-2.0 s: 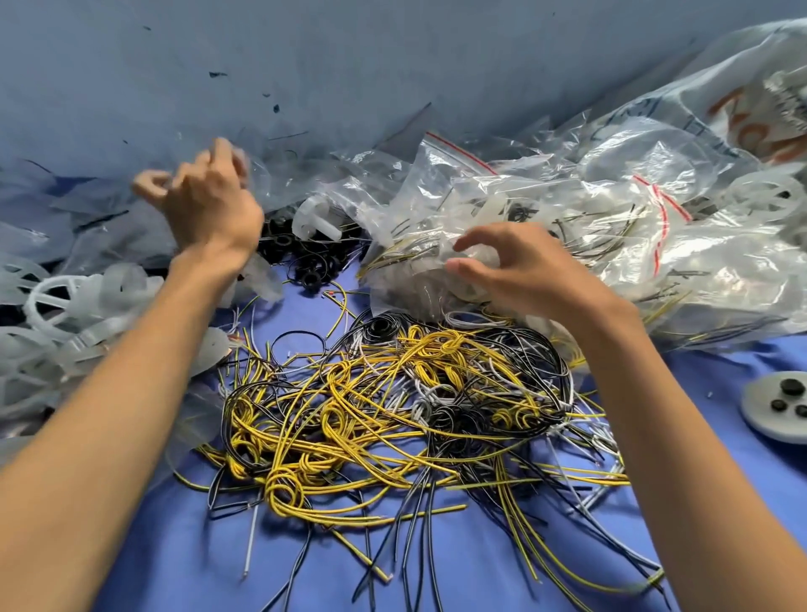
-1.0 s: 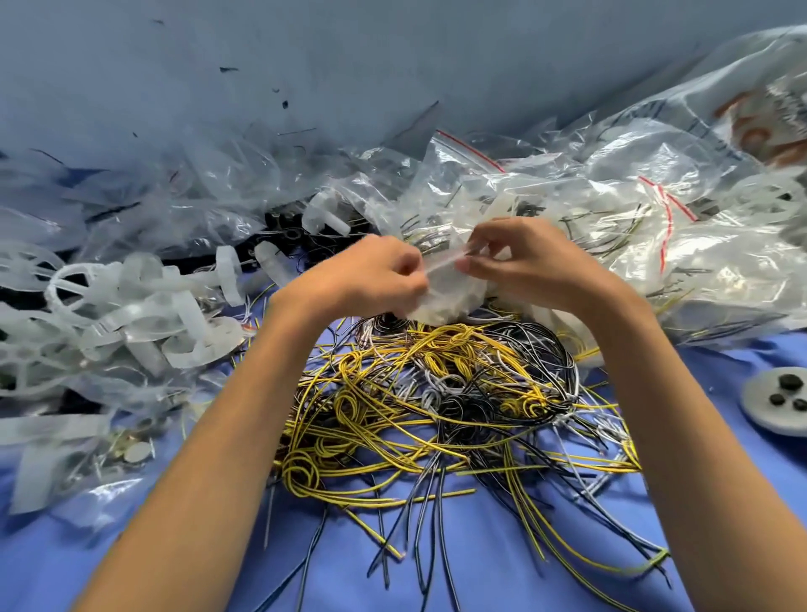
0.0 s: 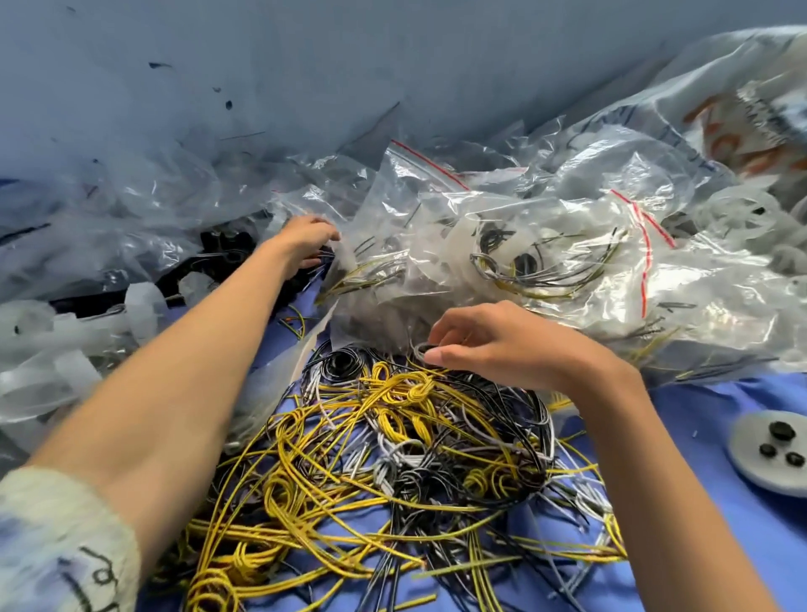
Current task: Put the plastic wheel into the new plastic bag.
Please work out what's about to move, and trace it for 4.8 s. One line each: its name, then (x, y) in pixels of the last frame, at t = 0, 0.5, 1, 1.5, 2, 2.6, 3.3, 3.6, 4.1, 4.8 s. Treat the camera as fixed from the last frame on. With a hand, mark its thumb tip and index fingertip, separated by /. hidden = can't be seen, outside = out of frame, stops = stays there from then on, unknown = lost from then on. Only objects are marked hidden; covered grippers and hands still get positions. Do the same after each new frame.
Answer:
clear zip bag with red seal: (309, 206) (312, 161) (333, 234) (353, 298) (388, 321) (391, 288) (334, 254) (356, 285) (379, 303) (354, 273)
left hand: (336, 235)/(341, 230) (286, 136)/(277, 119) (252, 215)/(266, 198) (327, 266)/(294, 213) (276, 231)/(278, 203) (320, 236)/(345, 325) (289, 270)/(251, 151) (371, 318)/(337, 229) (341, 333)/(353, 313) (347, 300)/(363, 238)
right hand: (418, 350)/(423, 343) (423, 350)/(425, 342) (415, 191)/(410, 188) (389, 312)/(401, 266) (469, 346)/(455, 342) (479, 265)/(456, 250) (347, 250)/(333, 226) (342, 271)/(331, 250) (420, 329)/(388, 258) (357, 302)/(358, 286)

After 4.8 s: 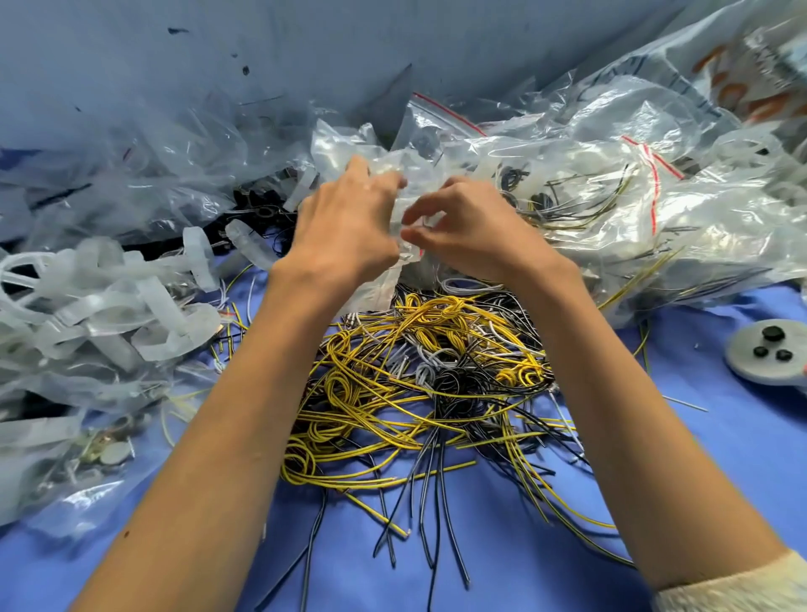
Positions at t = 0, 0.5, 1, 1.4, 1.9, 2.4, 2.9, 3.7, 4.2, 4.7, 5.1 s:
clear zip bag with red seal: (393, 202) (392, 156) (397, 189) (399, 178) (378, 230) (375, 229) (373, 236) (356, 162) (317, 172) (334, 207) (310, 198)
translucent white plastic wheel: (250, 245) (250, 245) (250, 245) (250, 245) (250, 239) (278, 204) (389, 256) hidden hidden hidden hidden
left hand: (387, 228)/(400, 171) (335, 154)/(358, 113) (331, 229)/(372, 164) (360, 227)/(389, 174) (279, 245)/(279, 229) (265, 162)/(265, 183) (406, 188)/(412, 225) (401, 200)/(382, 213) (375, 224)/(325, 223) (423, 269)/(406, 255) (391, 276)/(406, 278)
right hand: (398, 226)/(396, 216) (385, 245)/(392, 176) (421, 236)/(419, 217) (429, 211)/(435, 169) (409, 254)/(410, 202) (403, 244)/(399, 195) (407, 244)/(400, 216) (410, 200)/(379, 156) (387, 224)/(381, 223) (397, 250)/(384, 233) (370, 223)/(360, 227)

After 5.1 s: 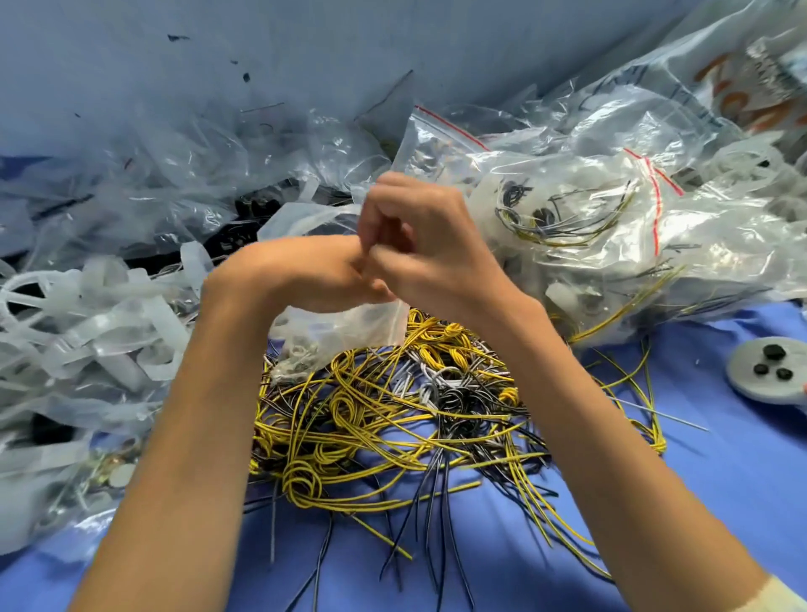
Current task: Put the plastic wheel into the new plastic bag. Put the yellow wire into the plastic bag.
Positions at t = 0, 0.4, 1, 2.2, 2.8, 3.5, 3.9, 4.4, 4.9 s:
clear zip bag with red seal: (315, 223) (325, 264) (322, 250) (313, 285) (337, 291) (341, 279) (364, 263) (359, 269) (370, 269)
translucent white plastic wheel: hidden hidden hidden (376, 265) (383, 280) (329, 288) (331, 285) (327, 288) (335, 285)
coiled yellow wire: hidden hidden hidden hidden hidden (441, 332) (443, 331) (444, 264) (441, 210)
left hand: (395, 297)/(410, 300) (374, 245)/(406, 227) (326, 213)/(345, 200) (302, 259)/(377, 240) (319, 256)/(387, 218) (307, 232)/(375, 197) (349, 230)/(383, 200) (368, 217)/(377, 186) (391, 189)/(393, 223)
right hand: (375, 250)/(366, 253) (244, 379)/(238, 345) unknown

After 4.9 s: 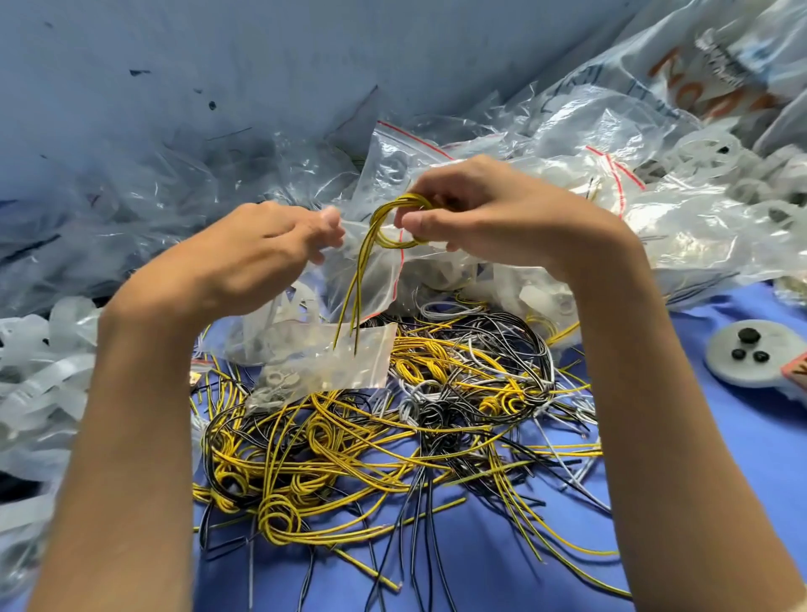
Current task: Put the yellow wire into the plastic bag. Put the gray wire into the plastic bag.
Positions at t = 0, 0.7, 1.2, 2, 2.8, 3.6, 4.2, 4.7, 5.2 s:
coiled yellow wire: (393, 223) (370, 222) (371, 213) (377, 273) (333, 283) (333, 287) stops
loosely looped gray wire: (444, 312) (444, 312) (444, 312) (444, 312) (444, 312) (439, 276) (418, 270) (436, 251) (411, 257)
left hand: (346, 206)/(356, 239) (353, 250)/(360, 264) (359, 297)/(379, 261) (323, 255)/(355, 235) (313, 233)/(333, 213) (326, 239)/(339, 219) (346, 207)/(359, 240) (343, 228)/(351, 234) (343, 234)/(350, 233)
right hand: (397, 219)/(408, 232) (399, 220)/(362, 206) (400, 204)/(370, 186) (395, 234)/(400, 256) (407, 230)/(380, 241) (443, 272)/(434, 276) (402, 239)/(393, 253) (440, 283)/(431, 215) (450, 323)/(453, 325)

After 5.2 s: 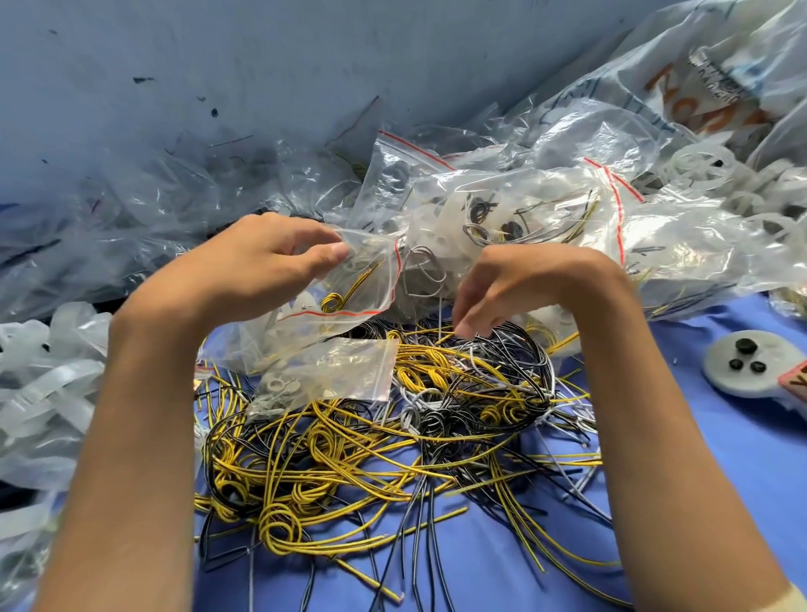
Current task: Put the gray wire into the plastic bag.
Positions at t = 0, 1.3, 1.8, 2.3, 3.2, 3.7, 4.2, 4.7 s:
clear zip bag with red seal: (337, 297) (332, 298) (325, 298) (317, 314) (344, 302) (325, 285) (321, 304) (304, 304)
coiled yellow wire: (338, 299) (336, 297) (335, 297) (328, 303) (334, 300) (333, 306) (332, 311) (316, 322)
knotted gray wire: hidden (425, 307) (396, 223) (360, 240) (347, 237) (330, 281) hidden hidden
left hand: (348, 243)/(353, 242) (347, 249)/(354, 244) (342, 247)/(351, 244) (364, 256)/(354, 293) (346, 334)/(351, 262) (357, 368)/(373, 249) (333, 331)/(368, 251) (292, 289)/(337, 224)
right hand: (452, 332)/(455, 334) (431, 315)/(429, 303) (408, 233)/(381, 206) (367, 232)/(362, 235) (338, 244)/(325, 241) (321, 318)/(328, 331) (348, 323)/(307, 295) (317, 298)/(306, 314)

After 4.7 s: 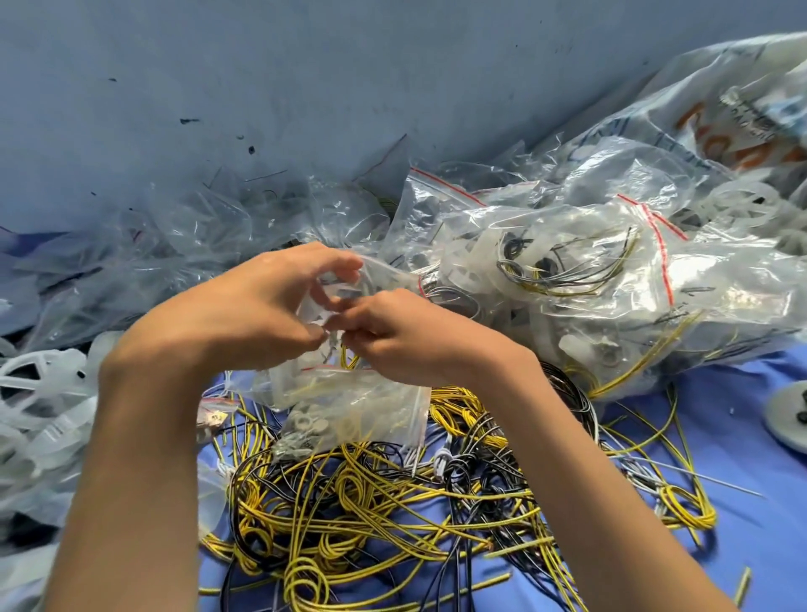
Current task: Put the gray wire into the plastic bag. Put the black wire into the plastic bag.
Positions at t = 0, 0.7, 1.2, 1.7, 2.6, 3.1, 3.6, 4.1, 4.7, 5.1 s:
small clear bag of metal washers: (353, 418) (353, 418) (344, 422) (338, 402) (339, 411) stops
clear zip bag with red seal: (338, 341) (343, 327) (351, 331) (347, 323) (338, 352) (333, 338) (333, 337) (344, 350) stops
coiled yellow wire: (349, 360) (355, 336) (358, 340) (361, 333) (356, 356) (355, 346) (353, 342) (362, 352) stops
coiled black wire: (393, 373) (393, 373) (393, 373) (393, 373) (409, 375) (418, 305) (427, 264) (400, 281) (384, 290) (394, 306)
left hand: (327, 325)/(373, 261) (327, 306)/(355, 246) (350, 309)/(368, 255) (347, 328)/(367, 260) (303, 370)/(358, 339) (321, 306)/(353, 291) (358, 284)/(365, 268) (394, 293)/(388, 286) (388, 298)/(384, 291) (388, 306)/(395, 288)
right hand: (350, 334)/(338, 350) (447, 379)/(445, 393) (408, 422)/(384, 402) (404, 336)/(409, 330) (384, 390)/(377, 367) (413, 303)/(401, 288) (422, 267)/(422, 254) (374, 248)/(392, 256) (373, 296)/(367, 305) (401, 322)/(356, 299)

